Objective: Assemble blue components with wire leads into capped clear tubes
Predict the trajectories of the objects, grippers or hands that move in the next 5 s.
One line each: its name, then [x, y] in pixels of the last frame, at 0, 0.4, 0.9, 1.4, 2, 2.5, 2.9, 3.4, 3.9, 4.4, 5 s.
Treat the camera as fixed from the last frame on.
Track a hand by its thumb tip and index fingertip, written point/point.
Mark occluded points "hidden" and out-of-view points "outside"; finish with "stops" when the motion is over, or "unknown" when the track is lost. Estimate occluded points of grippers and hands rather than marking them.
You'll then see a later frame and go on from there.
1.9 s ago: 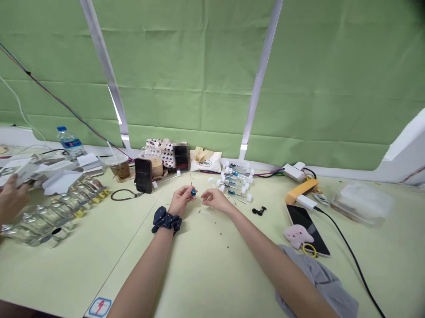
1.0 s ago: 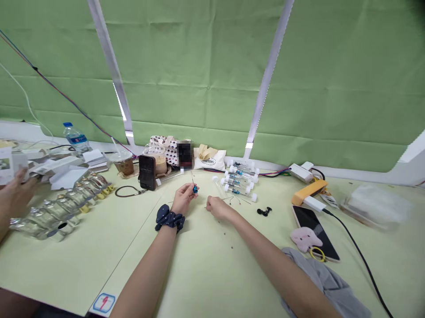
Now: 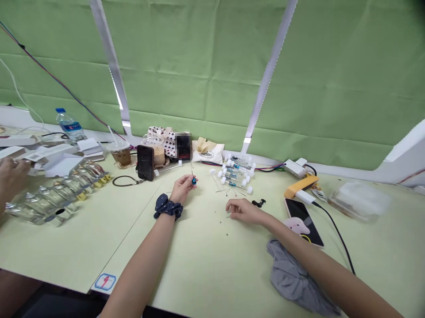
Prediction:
blue component with wire lead: [194, 180] [194, 179] [196, 179] [196, 180] [196, 180] [196, 180] [196, 180] [196, 180] [196, 181] [196, 181] [207, 186]
tiny dark screw: [220, 222] [220, 220] [220, 221] [220, 220] [219, 218] [219, 217] [218, 215] [218, 216] [218, 214] [216, 203] hidden
left hand: [192, 177]/[195, 177] [193, 177]/[195, 177] [194, 177]/[196, 177] [194, 177]/[197, 178] [195, 177]/[197, 177] [195, 177]/[197, 177] [194, 177]/[197, 178] [194, 177]/[197, 177] [194, 177]/[197, 178] [194, 178]/[197, 178] [205, 187]/[207, 182]
right hand: [232, 216]/[229, 213] [227, 218]/[219, 221] [226, 218]/[219, 221] [226, 217]/[219, 222] [224, 216]/[218, 219] [225, 215]/[218, 218] [225, 214]/[217, 217] [225, 213]/[217, 216] [225, 213]/[217, 216] [222, 202]/[215, 205] [217, 183]/[210, 183]

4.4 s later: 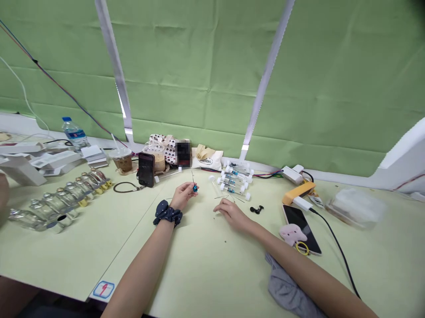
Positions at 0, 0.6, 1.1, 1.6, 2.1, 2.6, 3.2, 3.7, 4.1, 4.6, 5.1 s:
blue component with wire lead: [195, 188] [205, 193] [209, 194] stops
left hand: [193, 185]/[196, 185] [203, 194]/[206, 189] [208, 196]/[209, 191] [208, 198]/[208, 193] stops
right hand: [220, 209]/[213, 212] [215, 190]/[209, 190] [216, 192]/[210, 192] [215, 193]/[209, 193] [214, 194]/[212, 195] stops

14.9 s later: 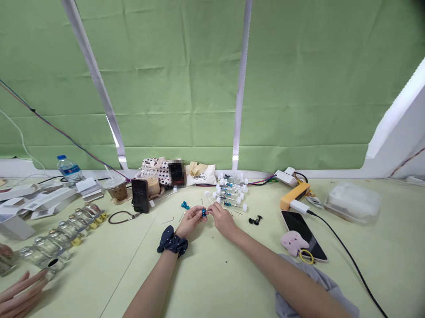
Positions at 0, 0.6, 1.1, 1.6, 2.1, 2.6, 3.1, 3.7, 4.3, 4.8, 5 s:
left hand: [202, 212]/[205, 210] [205, 215]/[206, 212] [205, 216]/[205, 212] [205, 215]/[204, 212] [205, 218]/[204, 214] stops

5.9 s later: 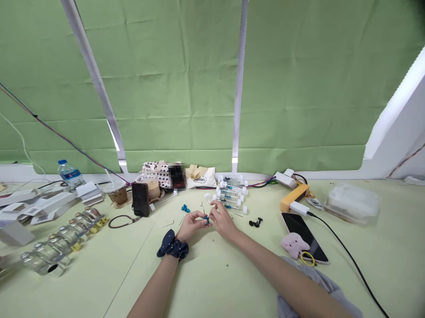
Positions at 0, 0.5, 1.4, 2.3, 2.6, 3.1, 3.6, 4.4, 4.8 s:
blue component with wire lead: [207, 219] [207, 219] [207, 219] [206, 219] [205, 218] [203, 216] [204, 216] [192, 208] [193, 209]
thin metal hex key: [211, 216] [211, 216] [211, 216] [211, 216] [211, 215] [212, 217] [212, 217] [208, 226] [207, 228]
left hand: [206, 222]/[205, 218] [207, 223]/[205, 219] [206, 222]/[206, 218] [207, 222]/[208, 218] [206, 220]/[207, 216] [204, 217]/[206, 214] [205, 216]/[206, 214] [191, 208]/[191, 207] [191, 209]/[193, 206]
right hand: [213, 216]/[210, 218] [212, 215]/[212, 218] [213, 215]/[211, 218] [210, 215]/[211, 219] [210, 215]/[209, 213] [213, 211]/[213, 215] [214, 210]/[214, 215] [212, 227]/[213, 226] [251, 226]/[245, 217]

